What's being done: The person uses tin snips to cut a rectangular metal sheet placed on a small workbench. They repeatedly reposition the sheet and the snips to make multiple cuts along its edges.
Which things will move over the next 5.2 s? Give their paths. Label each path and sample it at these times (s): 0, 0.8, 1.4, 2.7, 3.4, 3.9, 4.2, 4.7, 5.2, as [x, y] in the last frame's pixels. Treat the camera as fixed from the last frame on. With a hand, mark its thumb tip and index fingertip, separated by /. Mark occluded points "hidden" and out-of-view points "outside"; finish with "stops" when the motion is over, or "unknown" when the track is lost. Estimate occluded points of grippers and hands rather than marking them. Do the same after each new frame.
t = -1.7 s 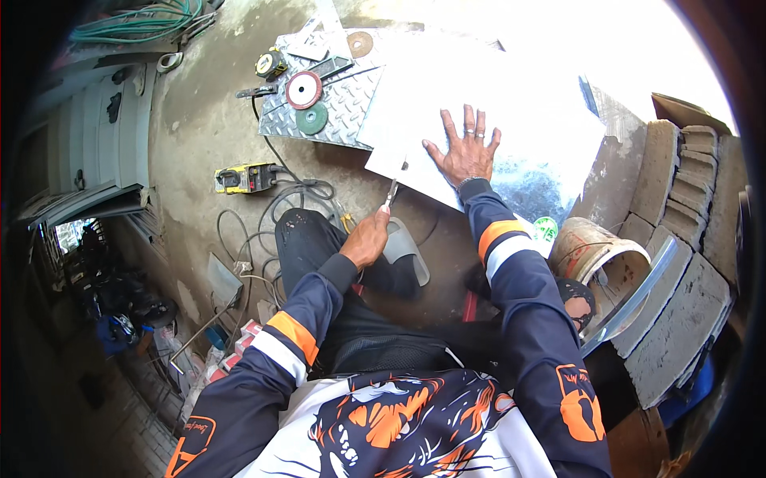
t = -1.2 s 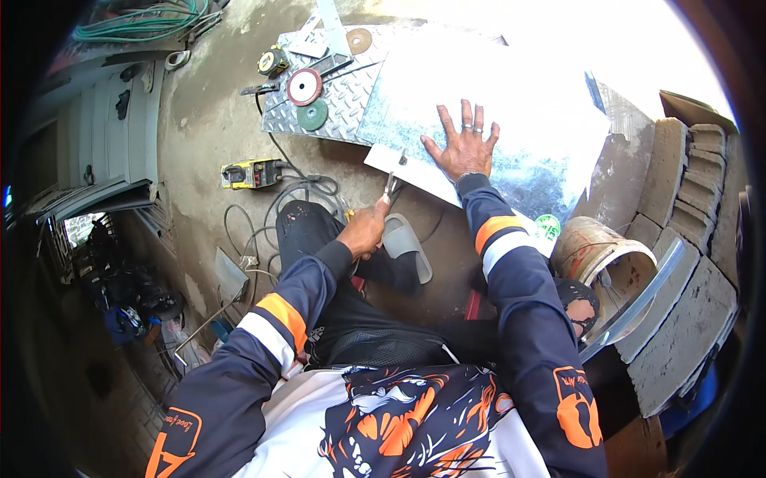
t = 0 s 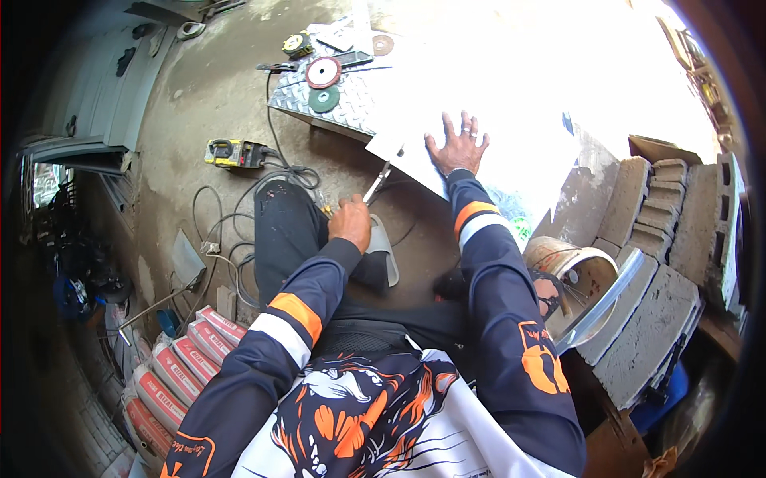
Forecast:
locking C-clamp pliers: [376, 184] [375, 176] [386, 188] [364, 169] [368, 187] [366, 181] [365, 178] [364, 194] [360, 188]
galvanized metal sheet: [479, 129] [476, 120] [477, 128] [478, 128] [467, 133] stops
left hand: [357, 213]/[354, 202] [349, 198]/[350, 196] [381, 221]/[383, 211] [355, 183]/[354, 187] [364, 210]/[356, 207] [365, 216]/[350, 227] [357, 218]/[348, 225] [351, 223]/[344, 217] [348, 220]/[344, 213]
right hand: [430, 136]/[448, 112] [432, 135]/[450, 113] [432, 136]/[448, 113] [433, 136]/[450, 114] [406, 136]/[422, 112] stops

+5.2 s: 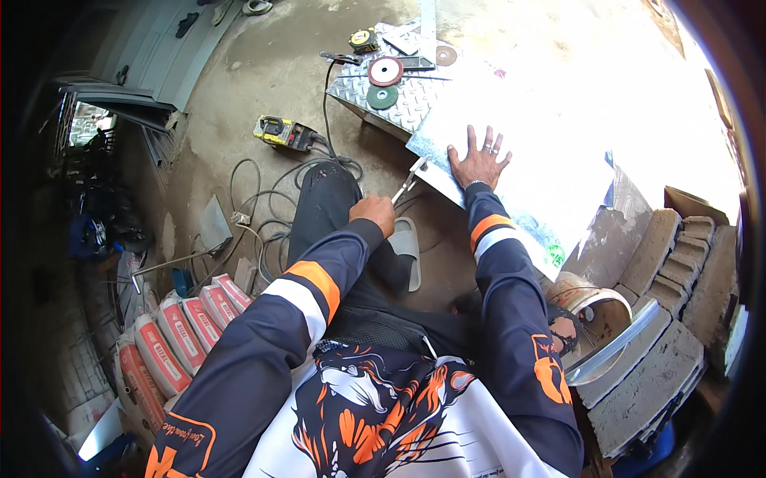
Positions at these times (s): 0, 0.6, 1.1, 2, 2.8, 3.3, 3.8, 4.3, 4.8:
locking C-clamp pliers: [402, 189] [410, 188] [418, 205] [408, 189] [407, 180] [405, 174] [413, 180] [426, 172] [431, 162]
galvanized metal sheet: [512, 158] [510, 164] [511, 163] [512, 162] [510, 164] [509, 166] [510, 158] [509, 138] [535, 150]
left hand: [385, 217]/[382, 210] [394, 205]/[390, 206] [405, 240]/[415, 224] [403, 212]/[394, 210] [401, 194]/[389, 199] [392, 206]/[382, 214] [405, 205]/[396, 199] [420, 194]/[405, 188] [419, 181]/[419, 185]

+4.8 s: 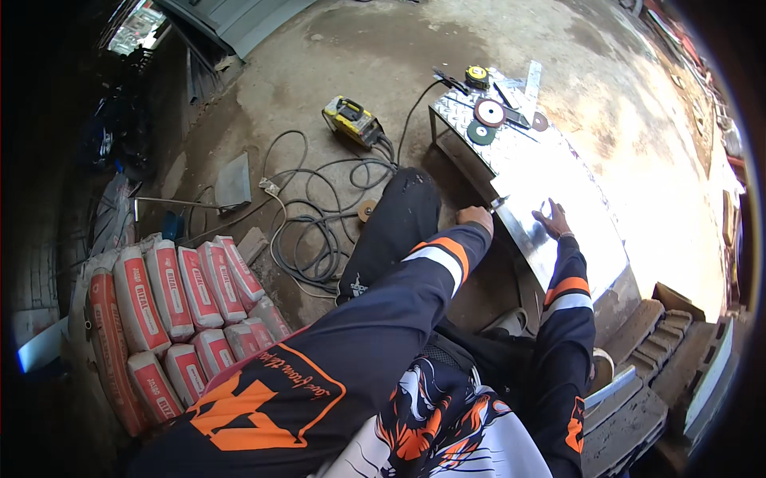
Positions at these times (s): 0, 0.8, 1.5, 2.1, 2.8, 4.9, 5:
locking C-clamp pliers: [494, 206] [473, 208] [512, 266] [516, 287] [523, 302] [529, 292] [530, 292]
galvanized metal sheet: [569, 221] [556, 226] [556, 226] [548, 213] [562, 224] stops
left hand: [480, 219]/[476, 222] [458, 222]/[451, 212] [499, 264]/[489, 269] [485, 205]/[477, 202] [495, 245]/[480, 238] [523, 248]/[545, 205] [523, 247]/[544, 204]
right hand: [527, 214]/[544, 198] [470, 242]/[479, 237] [500, 269]/[493, 272] [506, 303]/[498, 302] [511, 315]/[518, 305] [524, 316]/[532, 313] [525, 313]/[532, 311]

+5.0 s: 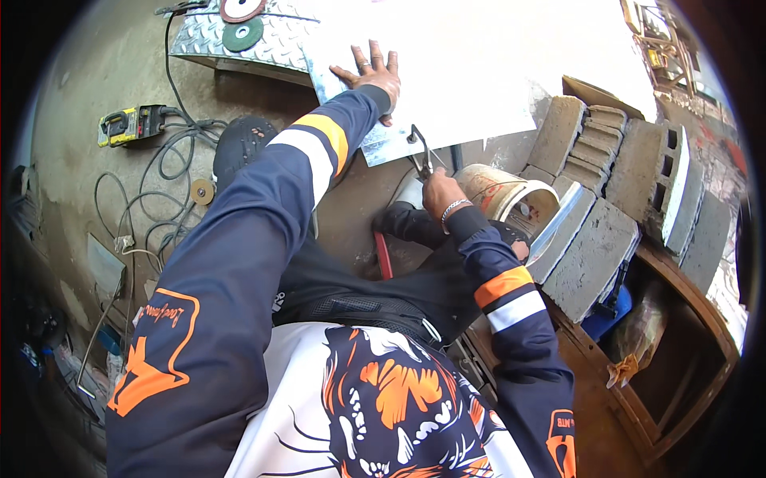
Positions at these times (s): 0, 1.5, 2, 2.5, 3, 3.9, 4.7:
locking C-clamp pliers: [424, 161] [396, 159] [430, 170] [430, 166] [431, 161] [438, 156] [411, 160]
left hand: [388, 117]/[392, 52] [387, 212]/[394, 208] [401, 209]/[399, 208] [399, 111]/[415, 70] [400, 115]/[420, 67] [415, 115]/[423, 65] [390, 154]/[374, 141]
right hand: [429, 189]/[437, 181] [393, 180]/[400, 181] [418, 194]/[421, 192] [421, 186]/[431, 183] [424, 181]/[435, 179] [427, 192]/[444, 183] [404, 183]/[415, 183]

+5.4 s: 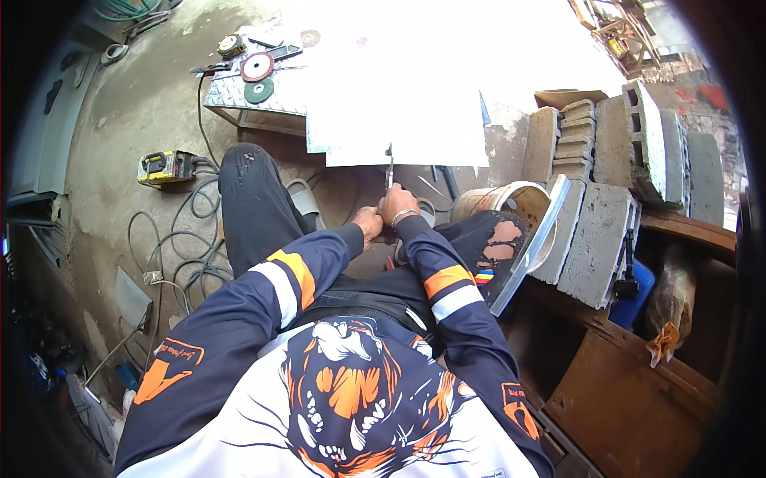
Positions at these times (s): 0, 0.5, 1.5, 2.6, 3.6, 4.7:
locking C-clamp pliers: [389, 177] [411, 174] [411, 184] [413, 179] [404, 180] [421, 181]
galvanized metal sheet: [395, 102] [395, 102] [380, 105] stops
left hand: [388, 215]/[396, 213] [393, 210]/[398, 208] [381, 151]/[385, 111] [382, 152]/[391, 109] [403, 214]/[414, 218] [416, 216]/[421, 221]
right hand: [383, 198]/[395, 194] [407, 195]/[406, 191] [406, 198]/[414, 201] [420, 211]/[428, 208] [401, 195]/[412, 194] [417, 193]/[420, 192]

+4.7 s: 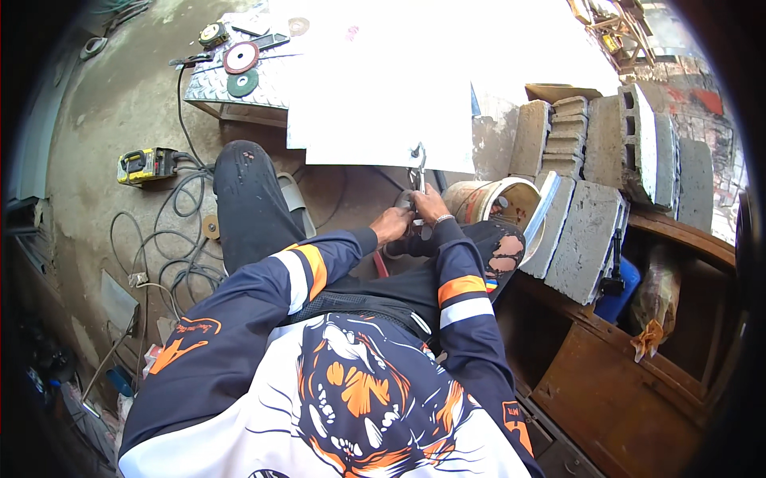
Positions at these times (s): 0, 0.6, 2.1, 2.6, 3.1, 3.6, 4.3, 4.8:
left hand: [412, 215]/[416, 220] [408, 177]/[404, 168] [397, 145]/[395, 131] [408, 205]/[420, 203] [407, 220]/[416, 211] [400, 222]/[408, 201] [415, 213]/[417, 207] [400, 151]/[400, 99]
right hand: [413, 192]/[415, 190] [419, 191]/[418, 201] [417, 198]/[422, 198] [402, 194]/[416, 193] [403, 193]/[412, 195] [420, 194]/[424, 192] [424, 202]/[429, 193] [414, 211]/[421, 206]

